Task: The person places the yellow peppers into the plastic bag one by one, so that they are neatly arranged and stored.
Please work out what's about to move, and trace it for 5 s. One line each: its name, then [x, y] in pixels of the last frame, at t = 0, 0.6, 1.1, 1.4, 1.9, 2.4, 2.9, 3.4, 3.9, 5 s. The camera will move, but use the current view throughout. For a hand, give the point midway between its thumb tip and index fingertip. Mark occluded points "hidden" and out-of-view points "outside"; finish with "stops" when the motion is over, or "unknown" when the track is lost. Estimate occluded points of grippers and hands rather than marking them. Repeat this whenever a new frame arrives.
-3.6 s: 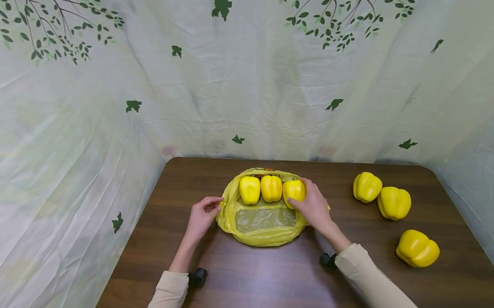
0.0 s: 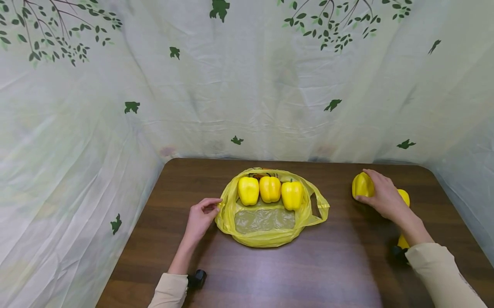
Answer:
yellow bell pepper: [365, 187] [365, 186] [363, 186] [362, 185] [358, 185] [350, 186] [343, 189] [335, 193] [325, 195] [304, 198]
right hand: [350, 184] [351, 184] [349, 184] [349, 183] [343, 183] [334, 185] [327, 188] [319, 192] [311, 194] [291, 199]

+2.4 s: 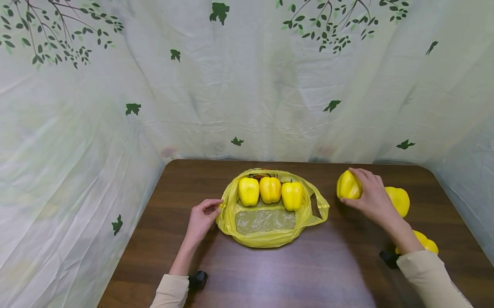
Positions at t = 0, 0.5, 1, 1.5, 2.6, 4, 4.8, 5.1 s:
yellow bell pepper: [350, 186] [343, 189] [334, 193] [325, 195] [304, 198] [269, 211] [259, 219] [255, 220]
right hand: [334, 185] [327, 188] [319, 192] [310, 195] [291, 199] [257, 212] [246, 219] [242, 220]

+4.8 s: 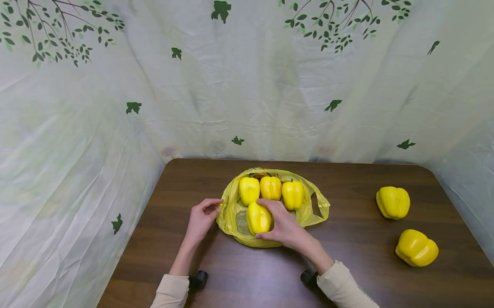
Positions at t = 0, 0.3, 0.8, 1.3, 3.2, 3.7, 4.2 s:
yellow bell pepper: [259, 218] [256, 219] [249, 221] stops
right hand: [247, 218] [243, 220] [235, 221] [233, 220] [276, 218] [290, 221] [306, 222]

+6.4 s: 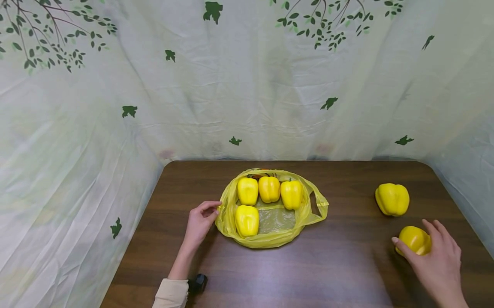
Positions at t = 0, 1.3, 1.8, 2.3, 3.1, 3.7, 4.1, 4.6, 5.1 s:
yellow bell pepper: [415, 243] [415, 244] [415, 245] [405, 241] [383, 226] [368, 218] [355, 215] [341, 213] [332, 212]
right hand: [400, 229] [404, 240] [406, 242] [396, 239] [374, 227] [358, 218] [345, 216] [332, 216] [321, 214]

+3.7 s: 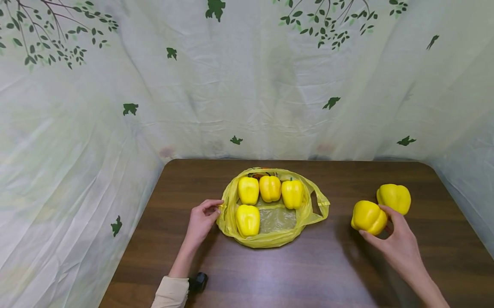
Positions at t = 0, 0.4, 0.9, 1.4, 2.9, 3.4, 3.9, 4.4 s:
yellow bell pepper: [370, 218] [357, 216] [343, 214] [333, 212] [299, 211] [290, 212] [282, 213] [276, 215]
right hand: [360, 219] [346, 216] [333, 216] [323, 214] [288, 211] [278, 211] [270, 213] [265, 214]

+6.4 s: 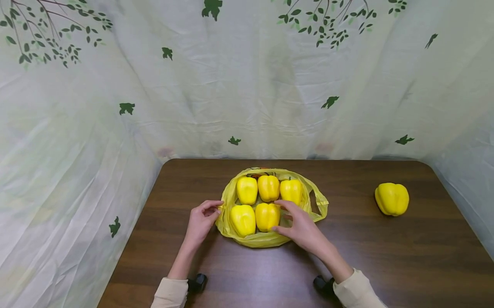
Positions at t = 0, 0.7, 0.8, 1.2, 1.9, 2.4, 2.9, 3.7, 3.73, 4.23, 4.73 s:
right hand: [263, 216] [283, 215] [286, 215] [299, 213] [324, 215] [341, 215] [354, 214] [374, 207] [374, 207] [381, 199] [381, 193]

